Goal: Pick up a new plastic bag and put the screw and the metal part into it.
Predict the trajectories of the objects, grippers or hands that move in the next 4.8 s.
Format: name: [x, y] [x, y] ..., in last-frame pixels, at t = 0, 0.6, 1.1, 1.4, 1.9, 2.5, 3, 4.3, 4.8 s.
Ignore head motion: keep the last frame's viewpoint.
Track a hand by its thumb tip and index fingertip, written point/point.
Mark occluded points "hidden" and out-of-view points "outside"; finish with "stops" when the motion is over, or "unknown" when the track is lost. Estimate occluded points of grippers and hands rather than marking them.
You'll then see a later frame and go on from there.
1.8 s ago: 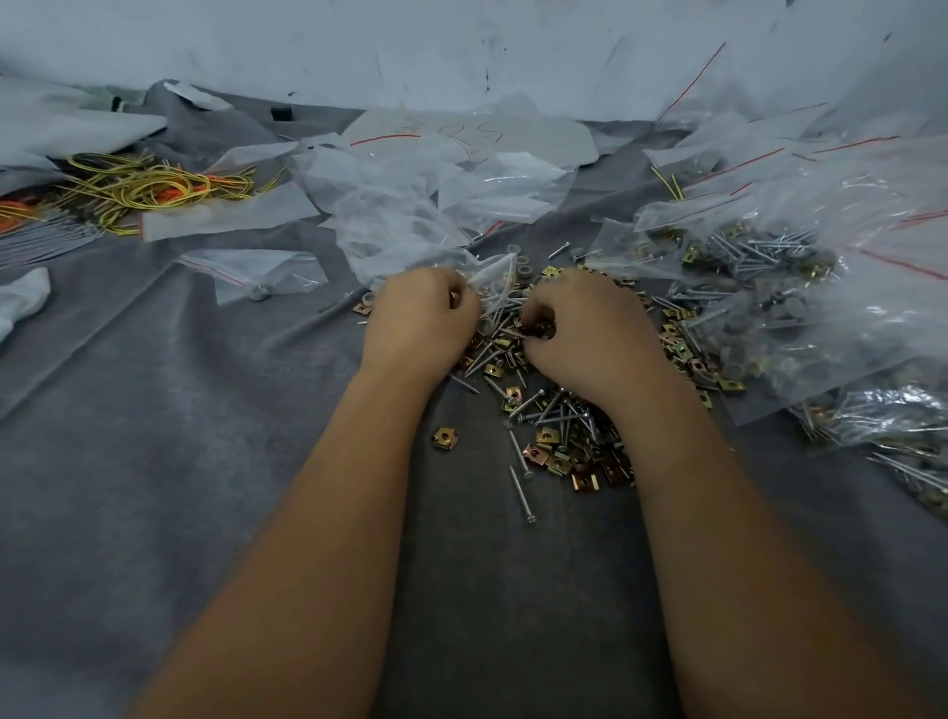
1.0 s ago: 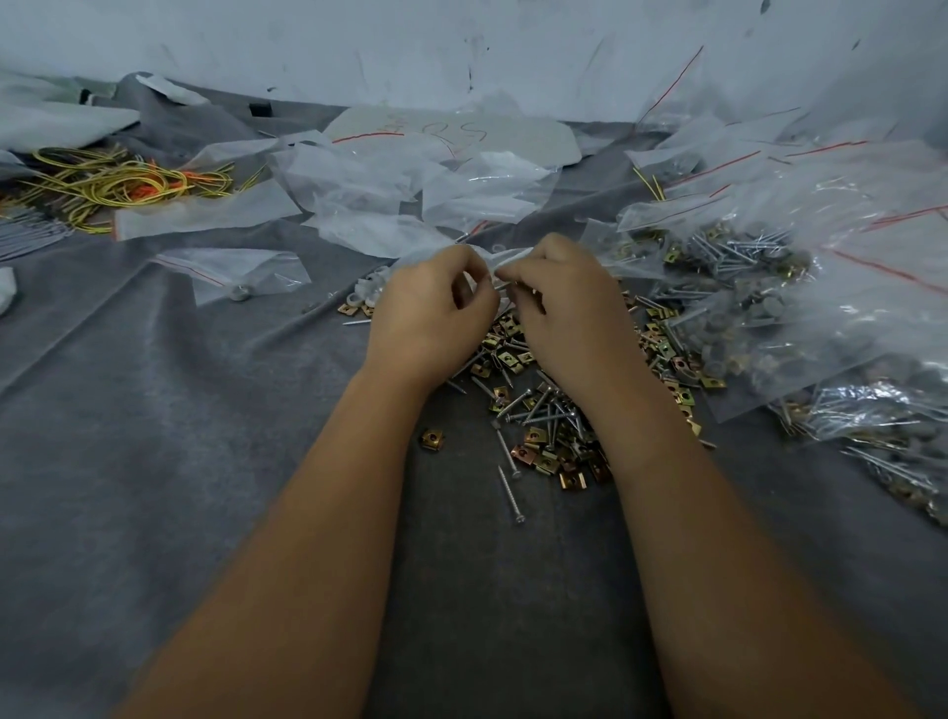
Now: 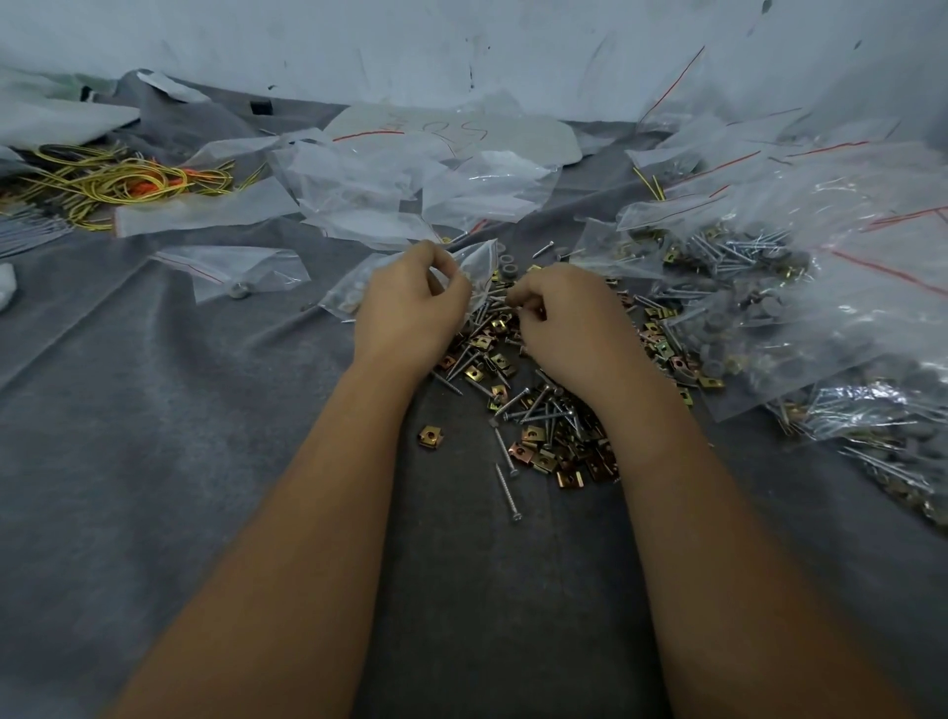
clear zip bag with red seal: [471, 264] [472, 267] [480, 264] [453, 251] [478, 270] [459, 262] [458, 261] [455, 254] [475, 260]
left hand: [460, 274]/[460, 282] [454, 269]/[467, 265] [458, 268]/[480, 265] [428, 250]/[447, 242] [457, 272]/[475, 269] [434, 257]/[450, 264] [434, 258]/[450, 263] [427, 252]/[445, 253] [454, 262]/[474, 263]
right hand: [526, 305]/[504, 290] [520, 284]/[514, 281] [501, 261]/[498, 253] [509, 300]/[508, 316] [508, 284]/[507, 289] [486, 337]/[456, 328] [494, 313]/[489, 317] [509, 306]/[502, 305] [507, 265]/[498, 258]

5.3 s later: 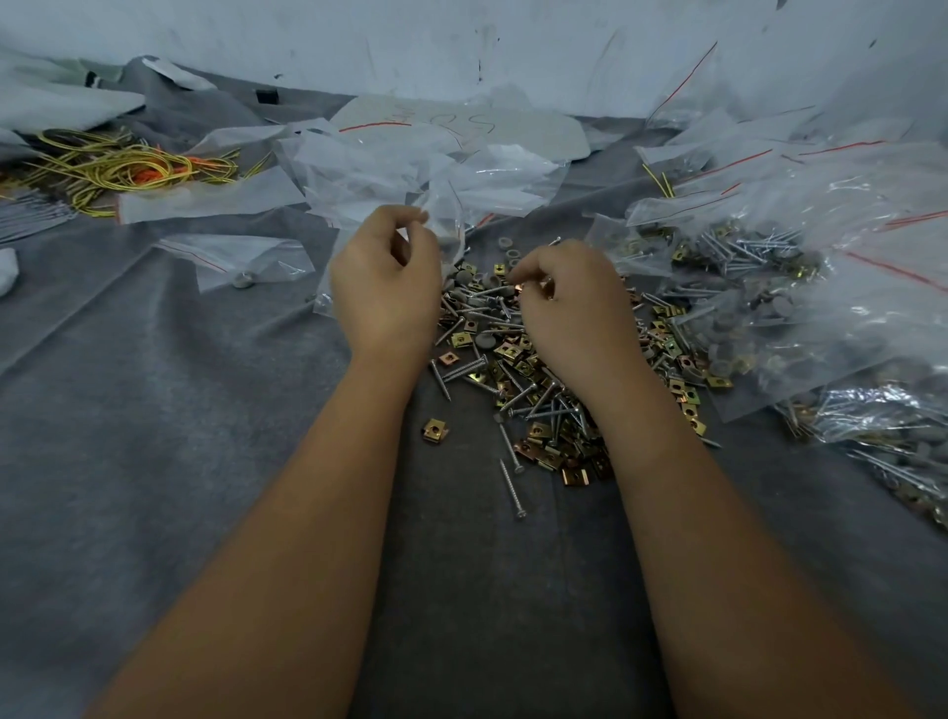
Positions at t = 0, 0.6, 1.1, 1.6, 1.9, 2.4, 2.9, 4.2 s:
clear zip bag with red seal: [441, 225] [463, 245] [464, 246] [484, 254] [485, 256] [454, 247] stops
left hand: [411, 229]/[432, 218] [440, 247]/[459, 250] [443, 246]/[461, 251] [464, 258]/[480, 262] [460, 255]/[481, 254] [423, 245]/[438, 246] [423, 241]/[437, 246] [424, 246]/[437, 255]
right hand: [529, 277]/[506, 269] [496, 317]/[487, 309] [516, 272]/[509, 267] [523, 263]/[517, 237] [506, 274]/[493, 224] [478, 337]/[444, 326] [501, 314]/[474, 309] [499, 331]/[476, 345]

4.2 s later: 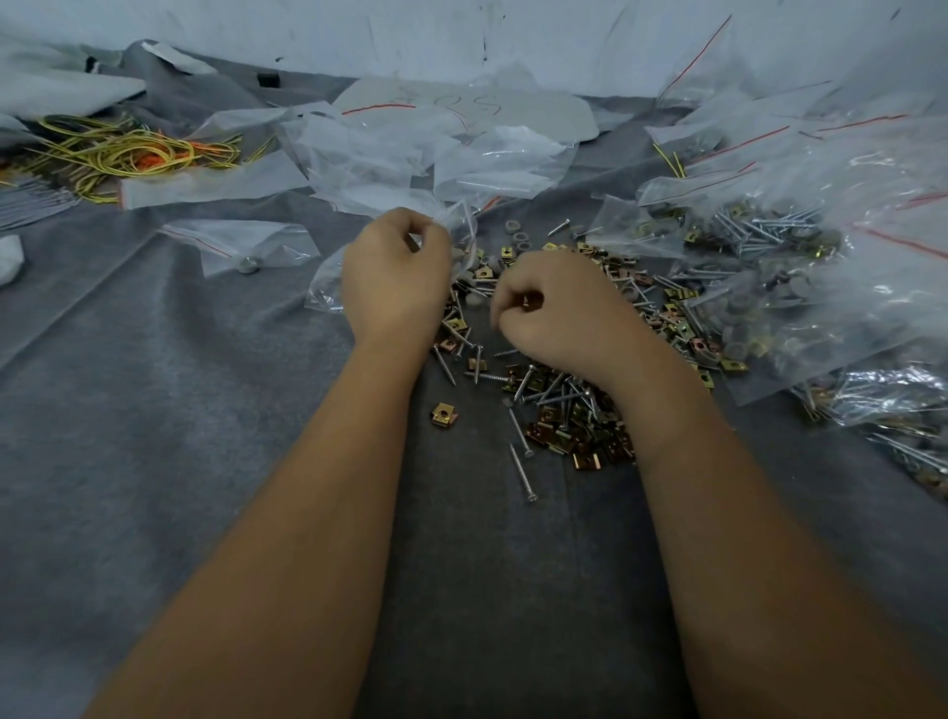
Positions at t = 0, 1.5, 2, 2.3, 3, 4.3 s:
clear zip bag with red seal: [458, 230] [476, 247] [475, 245] [474, 245] [475, 246] [476, 238]
left hand: [430, 228]/[444, 237] [449, 242]/[468, 250] [448, 240]/[466, 251] [445, 240]/[464, 250] [448, 238]/[466, 249] [449, 232]/[468, 243]
right hand: [507, 314]/[484, 329] [544, 288]/[509, 296] [548, 307]/[500, 311] [480, 334]/[481, 325] [496, 307]/[474, 303] [553, 256]/[523, 258]

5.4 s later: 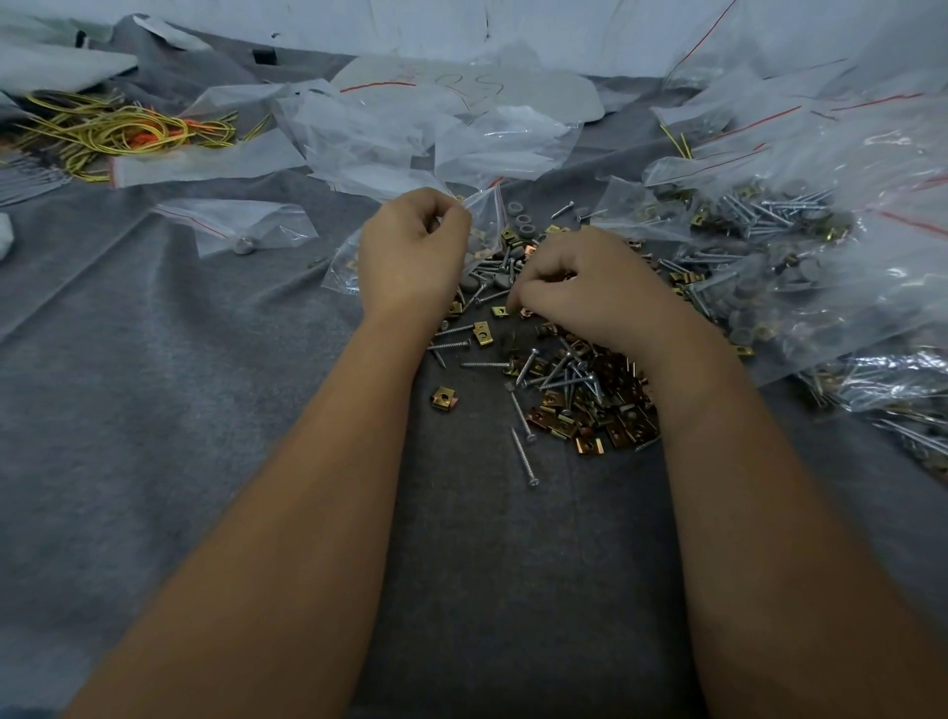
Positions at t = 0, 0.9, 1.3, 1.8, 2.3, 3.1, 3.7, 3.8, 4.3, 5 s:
clear zip bag with red seal: [480, 219] [486, 222] [480, 219] [479, 217] [485, 220] [443, 252] [399, 241] [400, 237] [423, 230] [420, 220]
left hand: [452, 214]/[471, 222] [456, 218]/[476, 226] [452, 214]/[467, 227] [450, 215]/[471, 224] [461, 215]/[478, 225] [341, 160]/[424, 179] [502, 233]/[484, 248] [500, 251]/[481, 265] [492, 234]/[498, 247] [470, 224]/[483, 235]
right hand: [516, 290]/[501, 305] [536, 255]/[505, 251] [506, 298]/[482, 287] [519, 321]/[501, 316] [506, 238]/[503, 231] [505, 287]/[489, 284] [489, 305]/[500, 300] [495, 303]/[508, 299] [540, 226]/[540, 234] [517, 278]/[505, 273]

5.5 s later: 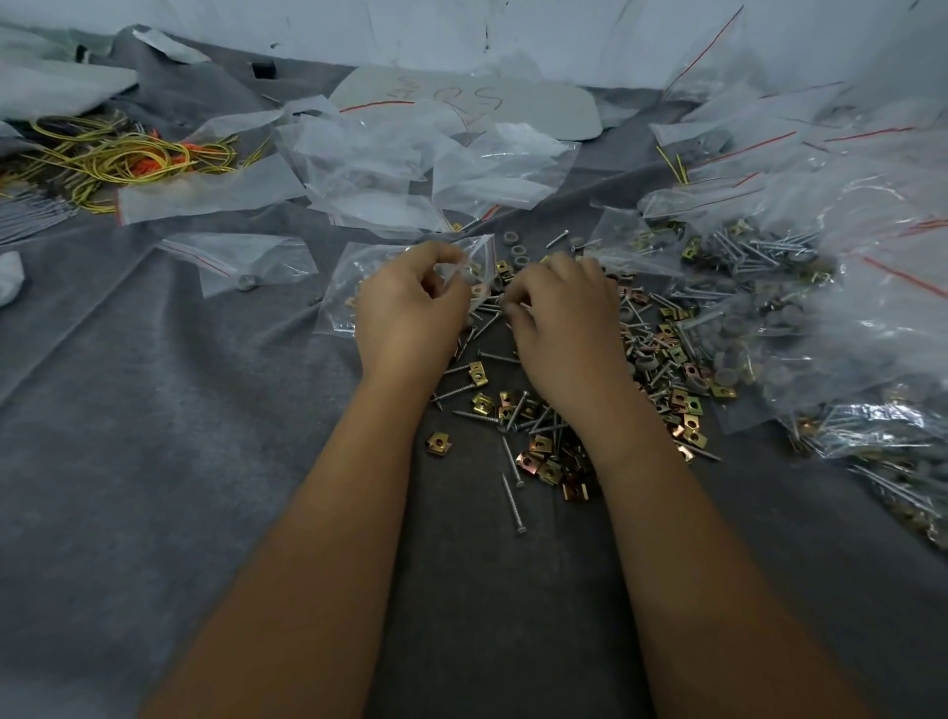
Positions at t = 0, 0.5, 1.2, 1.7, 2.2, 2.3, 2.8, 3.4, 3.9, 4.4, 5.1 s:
clear zip bag with red seal: [406, 264] [462, 269] [457, 272] [468, 275] [471, 285] [469, 277] [465, 274] [470, 274] [459, 273] [461, 273] [459, 295]
left hand: [460, 272]/[471, 255] [435, 261]/[462, 242] [432, 266]/[455, 251] [445, 270]/[464, 258] [453, 271]/[476, 257] [444, 271]/[469, 255] [443, 270]/[467, 253] [453, 272]/[480, 259] [429, 269]/[460, 254] [429, 267]/[457, 252] [445, 269]/[479, 264]
right hand: [506, 298]/[508, 294] [512, 273]/[492, 255] [512, 273]/[483, 268] [511, 301]/[505, 295] [492, 272]/[480, 250] [529, 271]/[502, 249] [492, 314]/[485, 289] [478, 285]/[478, 268] [518, 323]/[497, 295] [536, 302]/[528, 276] [518, 314]/[472, 279]

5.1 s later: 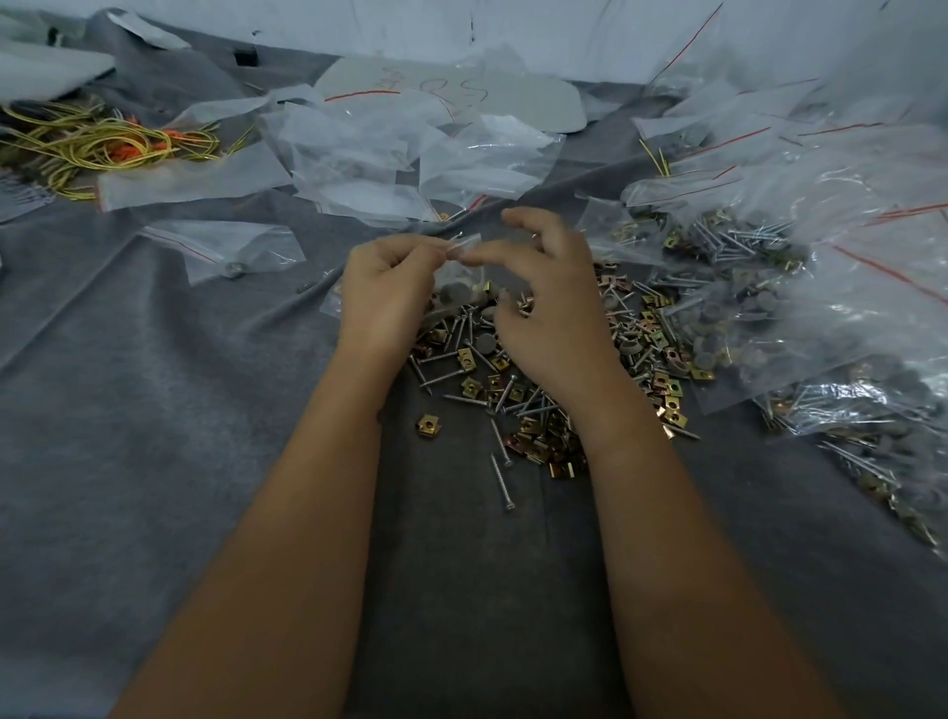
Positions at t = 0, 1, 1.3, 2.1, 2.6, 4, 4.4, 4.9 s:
clear zip bag with red seal: [447, 282] [487, 246] [493, 258] [491, 270] [491, 272] [498, 294] [499, 308] [460, 256]
left hand: [434, 255]/[467, 249] [437, 191]/[458, 159] [446, 219]/[458, 222] [452, 228]/[462, 237] [472, 231]/[479, 241] [493, 265]/[497, 260] [505, 266]/[506, 264] [405, 213]/[406, 215]
right hand: [506, 300]/[461, 265] [533, 235]/[550, 205] [553, 229]/[551, 222] [543, 239]/[541, 236] [531, 245]/[533, 244] [519, 265]/[520, 262] [511, 259]/[513, 262] [551, 249]/[550, 220]

